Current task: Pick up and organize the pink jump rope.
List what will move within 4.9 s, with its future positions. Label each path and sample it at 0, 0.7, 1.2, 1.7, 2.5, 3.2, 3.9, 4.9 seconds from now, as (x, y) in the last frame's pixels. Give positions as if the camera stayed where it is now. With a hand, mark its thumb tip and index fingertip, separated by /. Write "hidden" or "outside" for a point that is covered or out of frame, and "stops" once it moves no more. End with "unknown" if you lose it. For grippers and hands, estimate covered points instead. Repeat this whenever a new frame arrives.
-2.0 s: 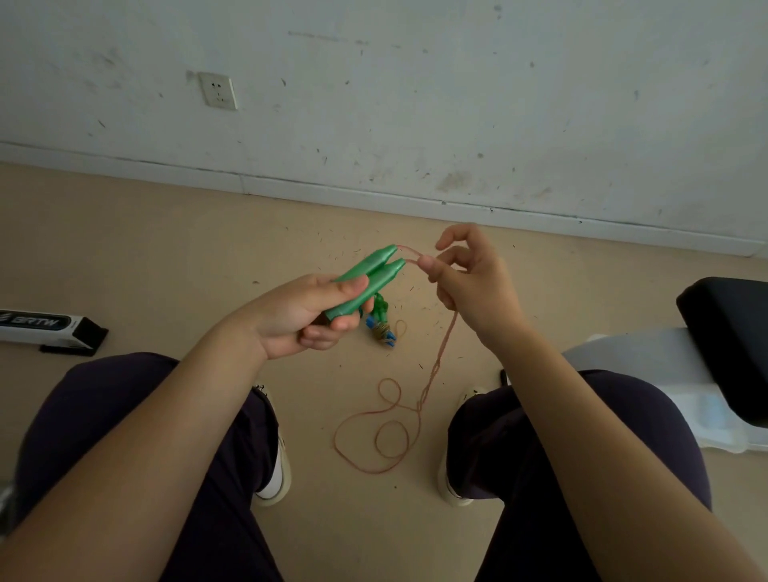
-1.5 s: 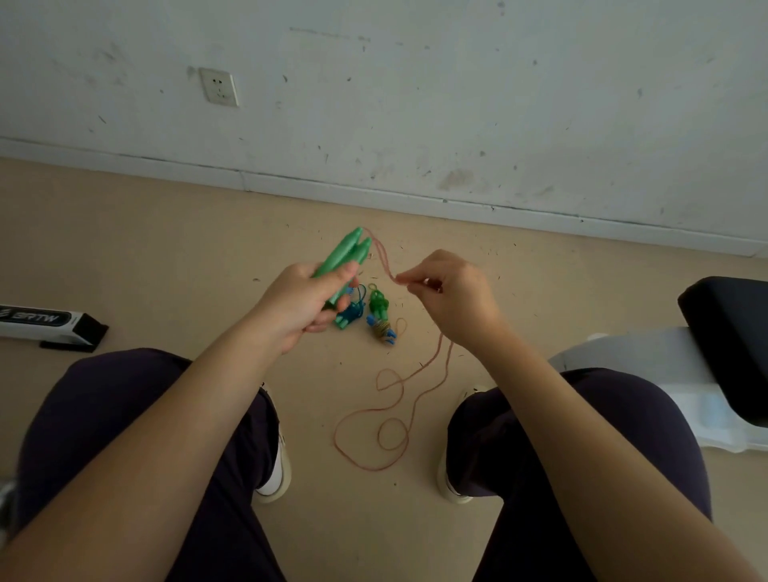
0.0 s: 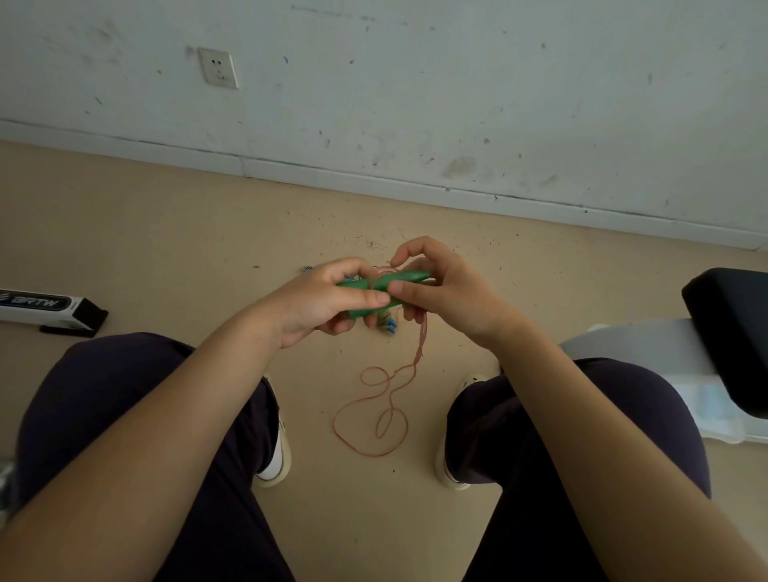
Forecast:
pink jump rope with green handles: (384, 292) (395, 297) (373, 240) (367, 248) (401, 321) (400, 312) (397, 303) (376, 263)
left hand: (389, 296)/(390, 288) (391, 295)/(400, 309) (364, 259)/(379, 252) (359, 261)/(360, 259) (398, 327)/(395, 330) (395, 315)/(396, 315) (389, 312)/(404, 283) (366, 267)/(370, 267)
right hand: (392, 285)/(394, 269) (390, 282)/(385, 283) (396, 266)/(386, 266) (380, 289)/(375, 302) (391, 272)/(390, 286) (392, 264)/(396, 291) (390, 273)/(399, 303) (387, 281)/(390, 299)

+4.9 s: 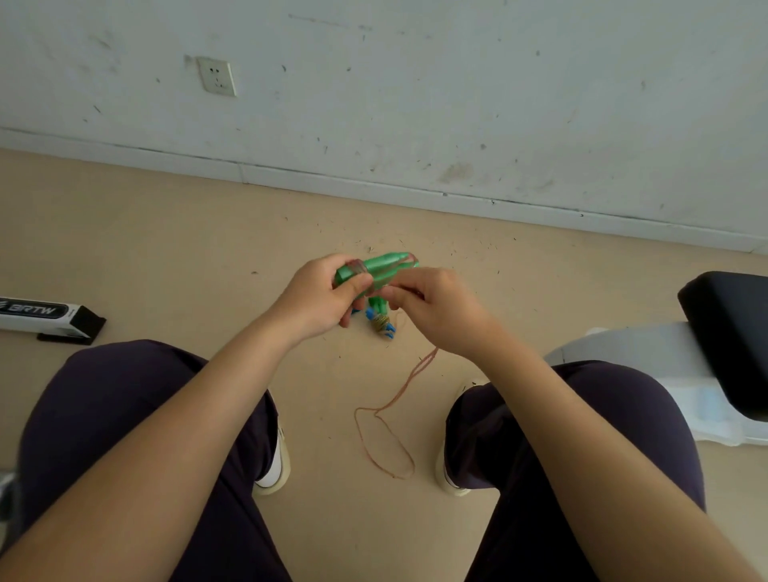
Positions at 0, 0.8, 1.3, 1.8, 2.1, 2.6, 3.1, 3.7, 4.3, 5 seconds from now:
pink jump rope with green handles: (374, 270) (393, 329) (386, 279) (365, 241) (357, 252) (385, 303) (381, 299) (360, 245) (356, 269) (375, 302)
left hand: (364, 274)/(368, 274) (399, 342)/(397, 329) (392, 294)/(400, 254) (359, 256)/(363, 241) (358, 261)/(357, 255) (392, 317)/(402, 291) (390, 306)/(396, 280) (358, 245)/(356, 236) (354, 274)/(358, 275) (393, 309)/(395, 293)
right hand: (386, 288)/(388, 306) (375, 324)/(414, 308) (386, 286)/(381, 281) (383, 281)/(377, 296) (381, 277)/(388, 295) (392, 274)/(392, 285) (383, 272)/(405, 272) (388, 277)/(377, 284) (388, 283)/(388, 288) (382, 283)/(398, 274)

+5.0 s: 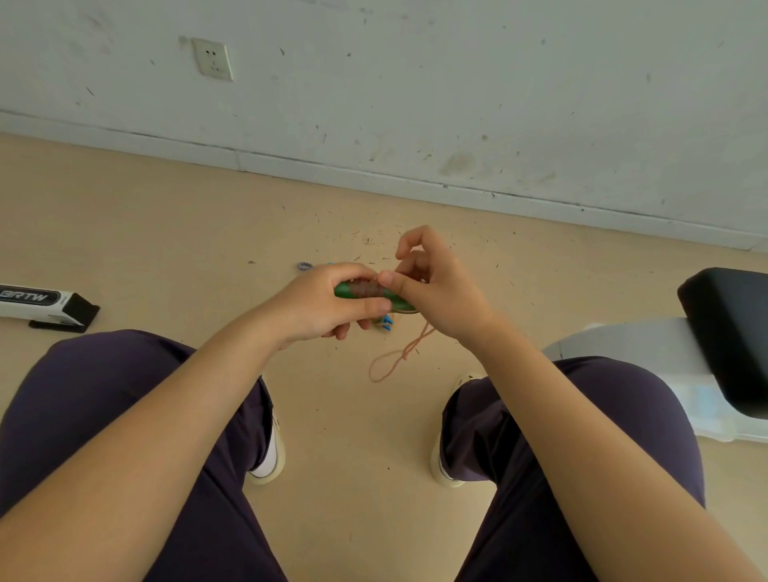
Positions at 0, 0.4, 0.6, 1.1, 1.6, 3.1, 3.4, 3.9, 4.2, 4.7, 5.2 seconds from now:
pink jump rope with green handles: (373, 293) (371, 264) (362, 244) (355, 250) (375, 283) (350, 244) (378, 293) (378, 290) (373, 284) (357, 264) (361, 256)
left hand: (391, 301)/(393, 285) (384, 269)/(385, 239) (362, 243)/(360, 235) (357, 245)/(351, 243) (392, 301)/(394, 273) (354, 252)/(351, 232) (379, 303)/(391, 274) (395, 292)/(392, 281) (389, 283)/(393, 239) (363, 244)/(367, 241) (370, 264)/(376, 249)
right hand: (380, 273)/(397, 265) (385, 258)/(378, 265) (380, 275)/(380, 272) (372, 277)/(370, 283) (386, 278)/(392, 273) (371, 283)/(366, 292) (402, 247)/(401, 259) (395, 249)/(392, 268) (396, 252)/(393, 262) (367, 279)/(371, 273) (376, 271)/(383, 301)

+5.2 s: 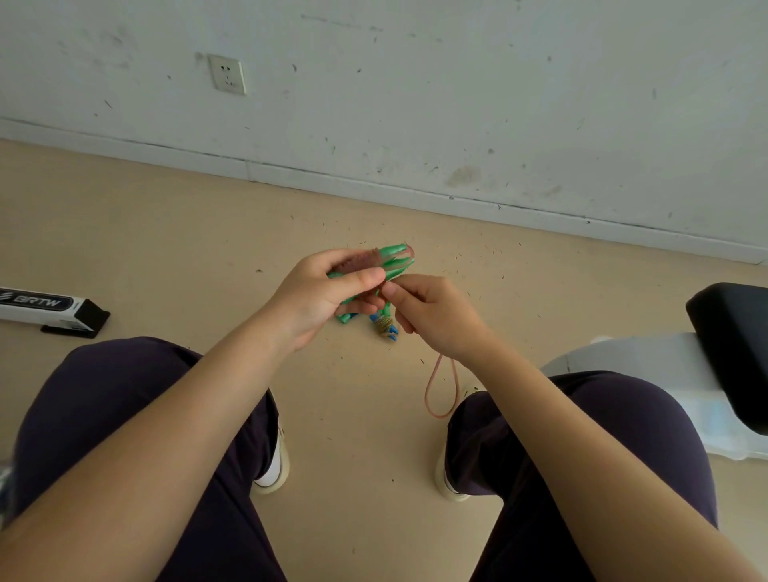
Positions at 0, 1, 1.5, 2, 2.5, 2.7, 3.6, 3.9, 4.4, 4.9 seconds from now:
pink jump rope with green handles: (371, 268) (383, 280) (358, 251) (382, 302) (384, 305) (388, 314) (369, 283) (369, 275) (361, 274) (370, 301)
left hand: (379, 276)/(386, 261) (392, 291)/(403, 277) (367, 261)/(369, 263) (390, 319)/(398, 302) (405, 309)/(403, 300) (402, 321)/(407, 311) (388, 298)/(376, 263) (386, 291)/(390, 247) (381, 285)/(372, 255) (390, 308)/(401, 283)
right hand: (385, 283)/(392, 312) (398, 261)/(424, 305) (381, 287)/(375, 299) (402, 286)/(401, 293) (390, 294)/(427, 278) (389, 304)/(427, 298) (396, 282)/(388, 293) (392, 273)/(406, 308) (389, 283)/(397, 311) (402, 269)/(409, 289)

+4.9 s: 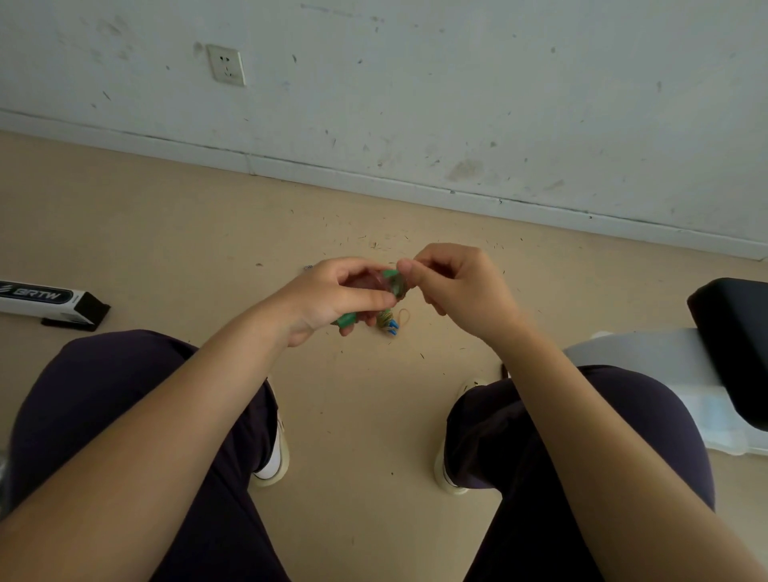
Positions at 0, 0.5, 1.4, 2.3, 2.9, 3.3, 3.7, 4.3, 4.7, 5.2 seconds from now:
pink jump rope with green handles: (370, 294) (345, 260) (352, 263) (371, 276) (368, 277) (369, 275) (369, 280) (369, 290) (369, 289) (371, 281)
left hand: (390, 301)/(401, 277) (361, 257)/(351, 247) (370, 265)/(361, 257) (389, 284)/(382, 262) (386, 285)/(378, 259) (389, 289)/(380, 255) (389, 288)/(385, 260) (389, 300)/(396, 270) (387, 299)/(387, 269) (393, 289)/(386, 260)
right hand: (402, 263)/(409, 283) (414, 264)/(408, 262) (419, 256)/(409, 252) (423, 241)/(430, 244) (408, 265)/(408, 256) (401, 261)/(406, 257) (401, 261)/(409, 261) (397, 276)/(404, 258) (396, 276)/(412, 262) (401, 265)/(403, 262)

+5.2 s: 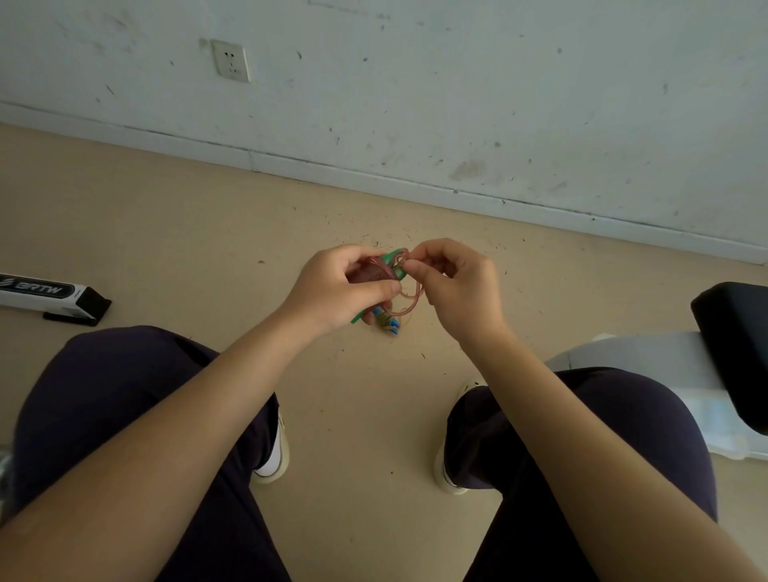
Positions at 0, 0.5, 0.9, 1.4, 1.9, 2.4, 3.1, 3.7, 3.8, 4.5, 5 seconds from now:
pink jump rope with green handles: (376, 280) (373, 289) (372, 287) (369, 290) (371, 290) (374, 294) (372, 324) (380, 317) (373, 319) (374, 322) (365, 269)
left hand: (397, 288)/(391, 259) (392, 299)/(401, 271) (392, 298)/(397, 266) (390, 302)/(394, 276) (391, 300)/(395, 272) (395, 308)/(394, 276) (396, 325)/(397, 317) (402, 301)/(402, 299) (398, 305)/(391, 305) (402, 309)/(396, 323) (385, 267)/(364, 273)
right hand: (406, 264)/(408, 262) (401, 274)/(417, 276) (399, 276)/(414, 276) (397, 285)/(405, 270) (399, 285)/(405, 272) (397, 296)/(405, 286) (407, 278)/(419, 280) (401, 269)/(397, 270) (408, 262)/(402, 267) (430, 245)/(441, 283) (420, 220)/(423, 260)

